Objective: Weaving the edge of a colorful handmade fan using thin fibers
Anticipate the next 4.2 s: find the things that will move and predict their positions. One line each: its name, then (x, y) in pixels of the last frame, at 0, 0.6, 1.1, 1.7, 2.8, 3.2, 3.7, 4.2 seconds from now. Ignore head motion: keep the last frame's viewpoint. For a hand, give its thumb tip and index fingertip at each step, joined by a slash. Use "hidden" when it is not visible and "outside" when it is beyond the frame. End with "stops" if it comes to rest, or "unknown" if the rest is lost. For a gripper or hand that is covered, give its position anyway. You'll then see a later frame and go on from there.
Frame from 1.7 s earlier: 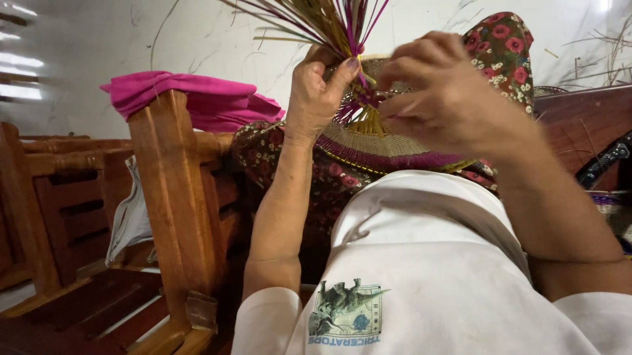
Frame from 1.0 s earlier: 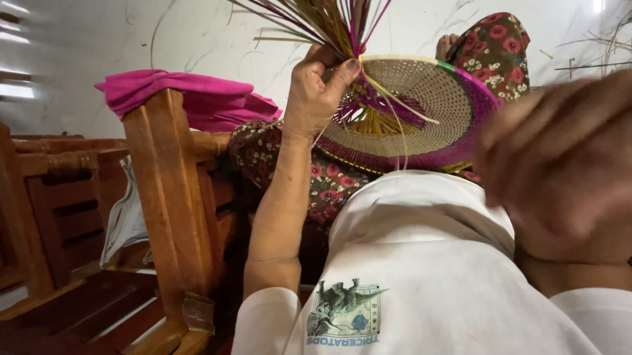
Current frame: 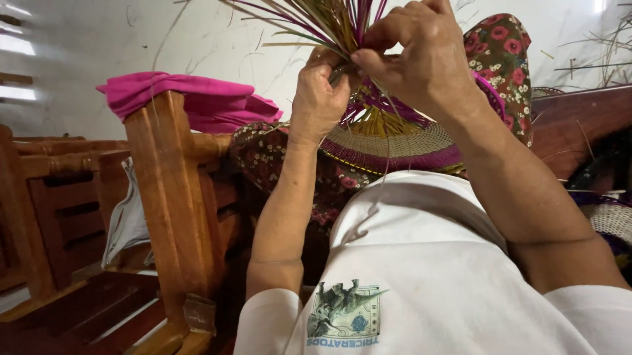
colorful woven fiber fan: (375, 108) (375, 108) (374, 110) (372, 113) (329, 142) (335, 142) (314, 143) (323, 152)
left hand: (352, 68)/(355, 67) (355, 66)/(346, 84) (356, 69)/(333, 93) (355, 65)/(344, 78) (306, 55)/(322, 42) (318, 56)/(333, 57) (301, 57)/(315, 40) (294, 75)/(312, 64)
right hand: (361, 50)/(370, 46) (366, 55)/(363, 52) (383, 76)/(381, 72) (391, 76)/(377, 76) (332, 58)/(323, 43) (331, 61)/(333, 58) (321, 197)/(320, 202) (343, 101)/(332, 97)

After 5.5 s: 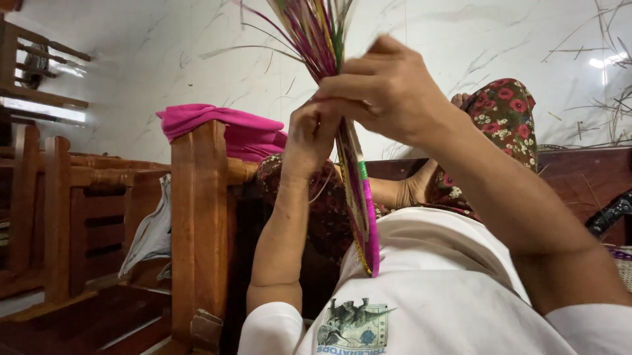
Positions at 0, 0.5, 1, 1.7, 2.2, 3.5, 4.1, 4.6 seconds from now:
colorful woven fiber fan: (353, 173) (354, 172) (352, 172) (351, 172) (350, 171) (352, 172) (351, 172) (335, 180)
left hand: (338, 105)/(330, 126) (339, 103)/(351, 99) (335, 103)/(342, 112) (336, 103)/(348, 108) (338, 98)/(350, 93) (339, 101)/(350, 97) (333, 104)/(337, 116) (314, 105)/(325, 94)
right hand: (320, 101)/(325, 97) (351, 95)/(349, 86) (344, 91)/(344, 86) (343, 103)/(348, 103) (349, 94)/(347, 88) (351, 104)/(347, 96) (346, 103)/(347, 95) (324, 136)/(309, 122)

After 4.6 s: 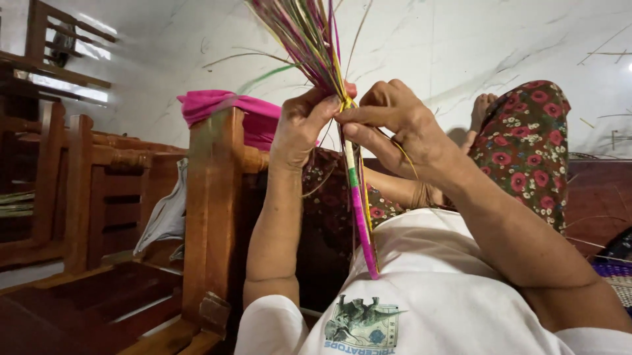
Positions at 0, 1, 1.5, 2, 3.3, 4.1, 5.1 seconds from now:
left hand: (339, 99)/(351, 88) (345, 109)/(348, 117) (341, 109)/(351, 106) (346, 106)/(348, 108) (341, 125)/(343, 123) (344, 126)/(344, 123) (348, 120)/(352, 111)
right hand: (350, 132)/(334, 117) (353, 98)/(350, 91) (351, 85)/(353, 90) (344, 124)/(342, 117) (340, 114)/(345, 106) (351, 117)/(348, 117) (355, 100)/(350, 106)

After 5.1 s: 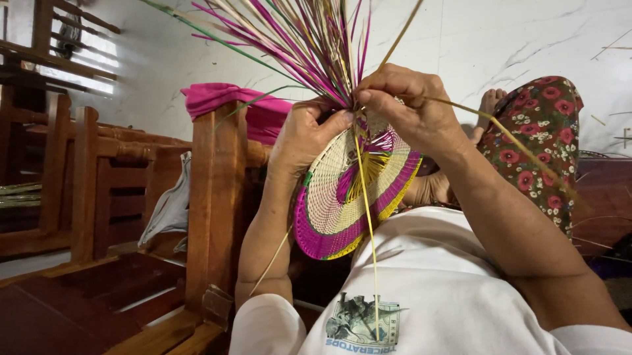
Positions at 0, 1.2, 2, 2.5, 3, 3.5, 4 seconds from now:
colorful woven fiber fan: (362, 166) (361, 168) (378, 159) (381, 157) (387, 158) (393, 156) (397, 155)
left hand: (354, 115)/(358, 106) (351, 113)/(349, 120) (354, 123)/(357, 119) (372, 118)/(359, 138) (375, 117)/(355, 141) (376, 116)/(372, 131) (386, 127)/(379, 127)
right hand: (361, 94)/(355, 100) (354, 131)/(351, 129) (374, 119)/(382, 109) (376, 123)/(375, 123) (389, 118)/(384, 125) (388, 93)/(395, 90) (381, 112)/(380, 103)

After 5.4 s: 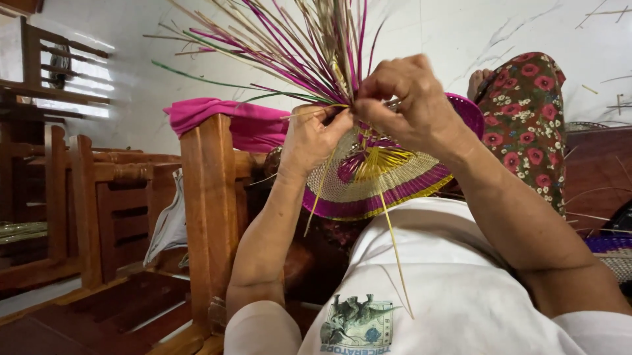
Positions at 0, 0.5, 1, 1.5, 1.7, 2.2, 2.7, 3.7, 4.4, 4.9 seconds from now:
left hand: (355, 113)/(355, 122) (351, 113)/(355, 121) (355, 113)/(357, 117) (358, 117)/(361, 119) (360, 114)/(361, 119) (361, 111)/(365, 115) (355, 112)/(362, 119) (359, 110)/(359, 117) (341, 112)/(320, 141) (343, 122)/(336, 139)
right hand: (361, 99)/(366, 102) (356, 105)/(365, 103) (357, 109)/(365, 106) (358, 93)/(372, 89) (361, 91)/(371, 97) (366, 81)/(382, 76) (362, 98)/(369, 90) (371, 87)/(369, 91) (381, 133)/(377, 135) (356, 174)/(356, 178)

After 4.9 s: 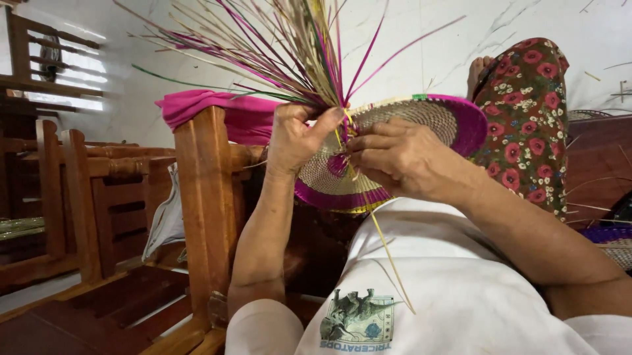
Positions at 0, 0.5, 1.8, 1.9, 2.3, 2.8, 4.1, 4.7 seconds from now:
left hand: (340, 114)/(334, 131) (333, 118)/(320, 128) (348, 111)/(352, 109) (349, 114)/(345, 114) (344, 115)/(345, 113) (340, 113)/(326, 141) (344, 116)/(341, 117) (342, 111)/(348, 114)
right hand: (355, 167)/(354, 171) (352, 98)/(347, 88) (346, 97)/(348, 89) (335, 92)/(340, 90) (344, 88)/(349, 88) (353, 91)/(349, 85) (358, 83)/(359, 87) (340, 97)/(355, 97)

